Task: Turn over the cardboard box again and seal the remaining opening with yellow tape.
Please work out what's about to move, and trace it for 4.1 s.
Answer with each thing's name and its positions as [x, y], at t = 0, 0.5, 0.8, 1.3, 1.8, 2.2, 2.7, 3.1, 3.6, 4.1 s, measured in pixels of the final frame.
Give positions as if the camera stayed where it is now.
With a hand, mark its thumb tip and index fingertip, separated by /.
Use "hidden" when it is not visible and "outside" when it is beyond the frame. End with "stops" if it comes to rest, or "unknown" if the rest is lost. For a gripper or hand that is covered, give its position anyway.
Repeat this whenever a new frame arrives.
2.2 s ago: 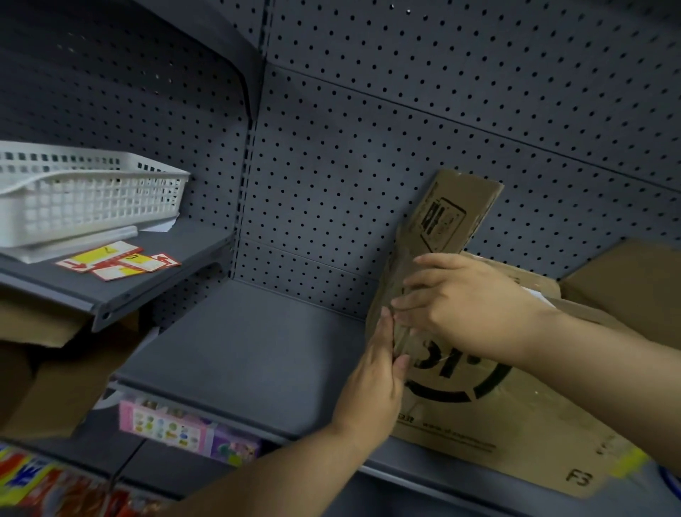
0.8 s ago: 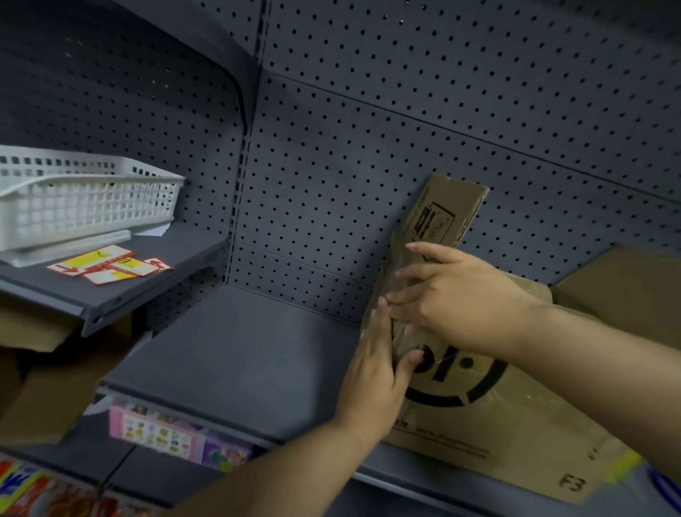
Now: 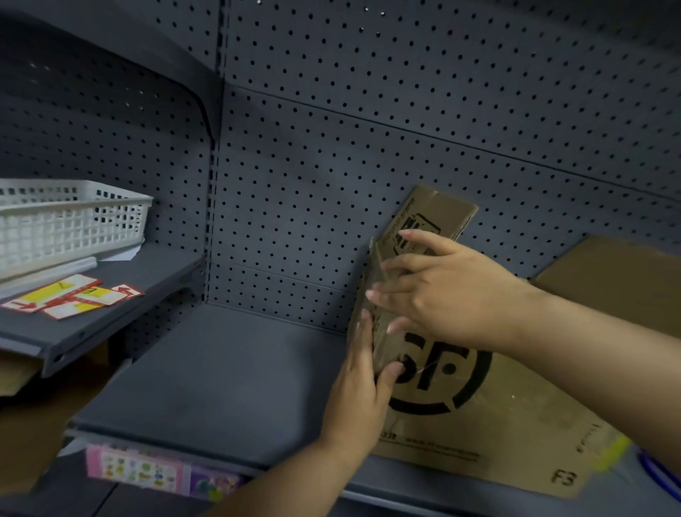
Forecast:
brown SF cardboard box: [484, 378] [485, 380] [483, 378] [492, 375] [495, 371] [495, 371] [495, 367] [484, 366] [475, 366] [458, 357]
left hand: [405, 365]/[368, 309] [405, 360]/[369, 310] [401, 361]/[366, 308] [405, 360]/[371, 304] [484, 413]/[418, 325] outside/[672, 326] [667, 377]/[607, 345] [640, 375]/[602, 353] outside/[613, 360] [675, 377]/[630, 372]
right hand: [390, 320]/[384, 296] [400, 311]/[385, 299] [401, 305]/[392, 256] [393, 325]/[382, 301] [677, 301]/[651, 326] outside [667, 349]/outside [662, 339]/[669, 379] [628, 394]/[610, 391] [599, 402]/[588, 406]

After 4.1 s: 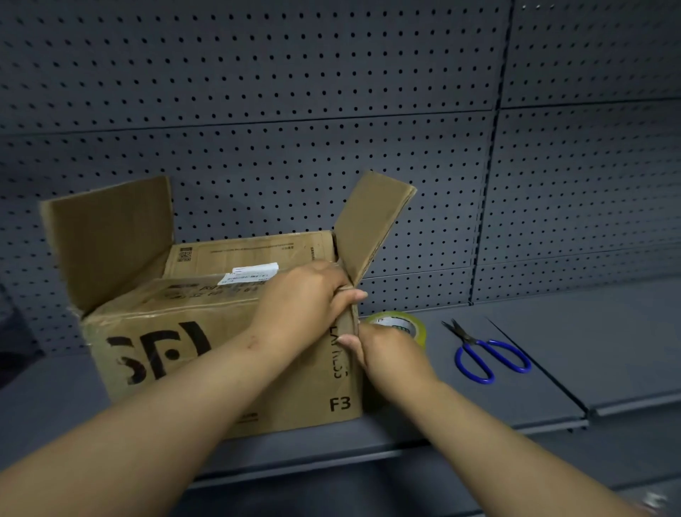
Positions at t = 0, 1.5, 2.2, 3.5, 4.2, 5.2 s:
yellow tape roll: [395, 339] [396, 348] [451, 321] [341, 461] [440, 489] [418, 376]
left hand: [365, 289]/[341, 296] [329, 319]/[319, 308] [416, 322]/[396, 274] [294, 254]/[304, 291] [398, 241]/[400, 255] [387, 298]/[382, 288]
right hand: [335, 330]/[354, 333] [426, 355]/[394, 336] [441, 296]/[449, 312] outside/[335, 511] [570, 480]/[437, 378] [378, 440]/[449, 354]

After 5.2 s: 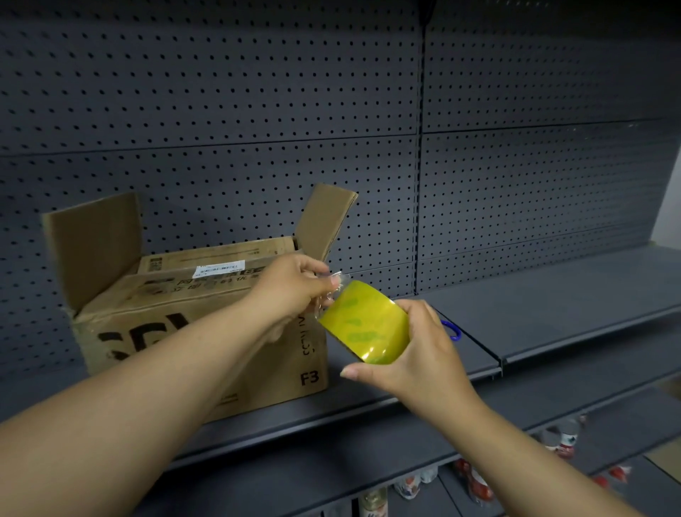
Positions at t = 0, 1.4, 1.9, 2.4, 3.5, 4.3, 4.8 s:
yellow tape roll: [364, 323] [346, 369] [342, 370] [331, 367] [339, 395] [334, 386] [341, 386]
left hand: [341, 277]/[337, 270] [330, 272]/[332, 272] [312, 279]/[302, 278] [310, 280]/[309, 275] [298, 294]/[307, 296] [294, 324]/[316, 319] [320, 324]/[310, 318]
right hand: [338, 369]/[384, 306] [357, 323]/[367, 365] [348, 320]/[354, 352] [343, 319]/[337, 355] [338, 334]/[340, 358] [337, 341]/[325, 360] [336, 328]/[342, 355]

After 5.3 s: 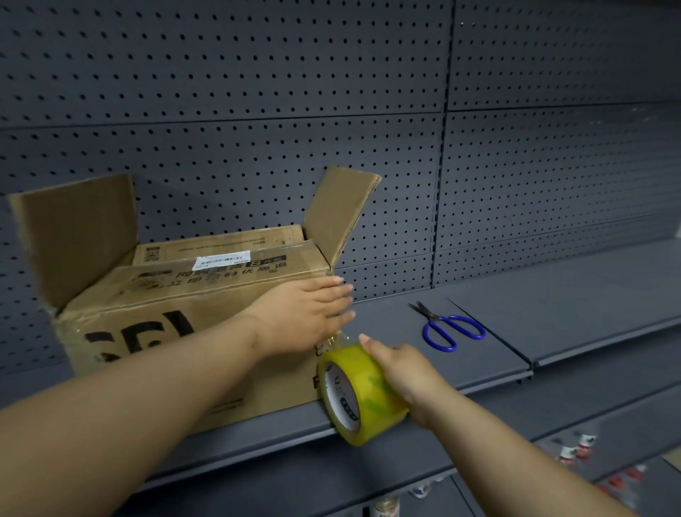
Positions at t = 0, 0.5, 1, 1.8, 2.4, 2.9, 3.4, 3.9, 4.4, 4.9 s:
brown SF cardboard box: [202, 328] [204, 328] [222, 329] stops
yellow tape roll: [362, 393] [359, 395] [359, 396] [358, 405] [357, 404] [348, 404] [348, 405] [345, 398] [350, 396] [352, 399]
blue-handled scissors: [446, 325] [446, 325] [446, 325] [423, 312] [405, 323] [395, 323] stops
left hand: [325, 321]/[337, 313] [308, 291]/[345, 279] [336, 335]/[348, 354] [343, 353]/[349, 357] [341, 354]/[348, 356] [332, 352]/[340, 356] [330, 354]/[340, 357] [330, 348]/[335, 356] [331, 350]/[340, 356] [334, 351]/[343, 355]
right hand: [355, 333]/[359, 360] [356, 334]/[356, 364] [379, 307]/[382, 356] [417, 329]/[424, 329] [380, 339]/[422, 339] [369, 343]/[411, 338] [360, 334]/[405, 346] [367, 340]/[406, 340] [364, 343]/[409, 334] [360, 341]/[407, 338]

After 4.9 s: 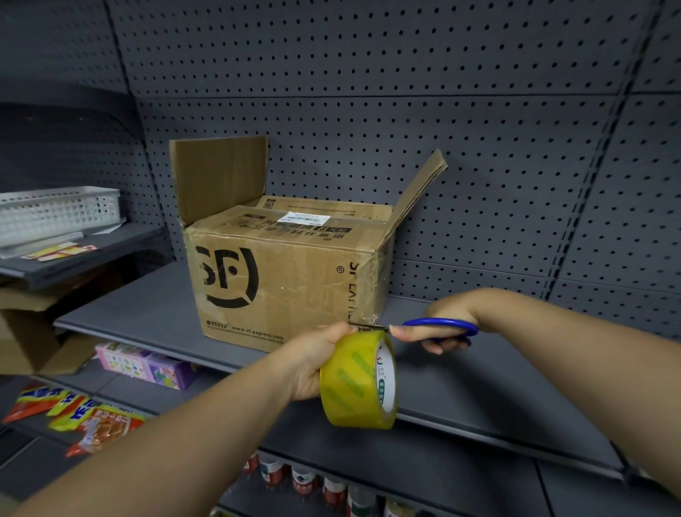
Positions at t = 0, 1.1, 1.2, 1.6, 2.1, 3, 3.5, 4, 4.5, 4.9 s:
yellow tape roll: [359, 379] [359, 379] [360, 379] [362, 382] [372, 399] [380, 402] [465, 363] [479, 336] [465, 321] [429, 331]
blue-handled scissors: [426, 327] [421, 321] [422, 323] [421, 326] [426, 327] [506, 345] [515, 368] stops
left hand: [360, 330]/[367, 337] [358, 327]/[365, 333] [358, 328]/[365, 333] [360, 331]/[369, 335] [383, 342]/[388, 342] [401, 352]/[402, 344] [490, 365]/[481, 315] [504, 346]/[464, 277] [495, 334]/[468, 274] [454, 345]/[459, 319]
right hand: [384, 330]/[438, 350] [380, 334]/[438, 338] [383, 337]/[440, 336] [379, 330]/[435, 345] [391, 341]/[443, 355] [473, 362]/[516, 384] [501, 292]/[487, 304] [504, 304]/[500, 309] [495, 326]/[512, 343] [518, 344]/[532, 356]

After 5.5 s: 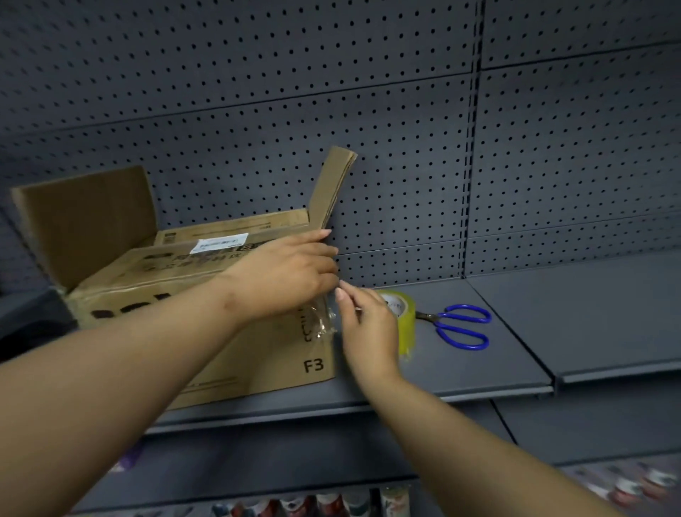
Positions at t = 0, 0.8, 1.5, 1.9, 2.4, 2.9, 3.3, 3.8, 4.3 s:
brown SF cardboard box: [208, 307] [197, 307] [195, 309] [192, 310] [184, 309] [186, 308] [189, 307] [193, 305] [203, 305]
left hand: [305, 295]/[323, 289] [286, 267]/[302, 270] [284, 264]/[299, 271] [295, 262]/[290, 263] [283, 254]/[288, 259] [284, 257]/[290, 267] [292, 259]/[287, 266] [286, 267]/[291, 274] [316, 233]/[281, 220]
right hand: [340, 288]/[340, 278] [307, 319]/[318, 297] [294, 317]/[311, 308] [300, 295]/[305, 300] [287, 272]/[295, 283] [289, 298]/[301, 309] [291, 314]/[313, 323] [288, 318]/[311, 335] [363, 300]/[352, 301]

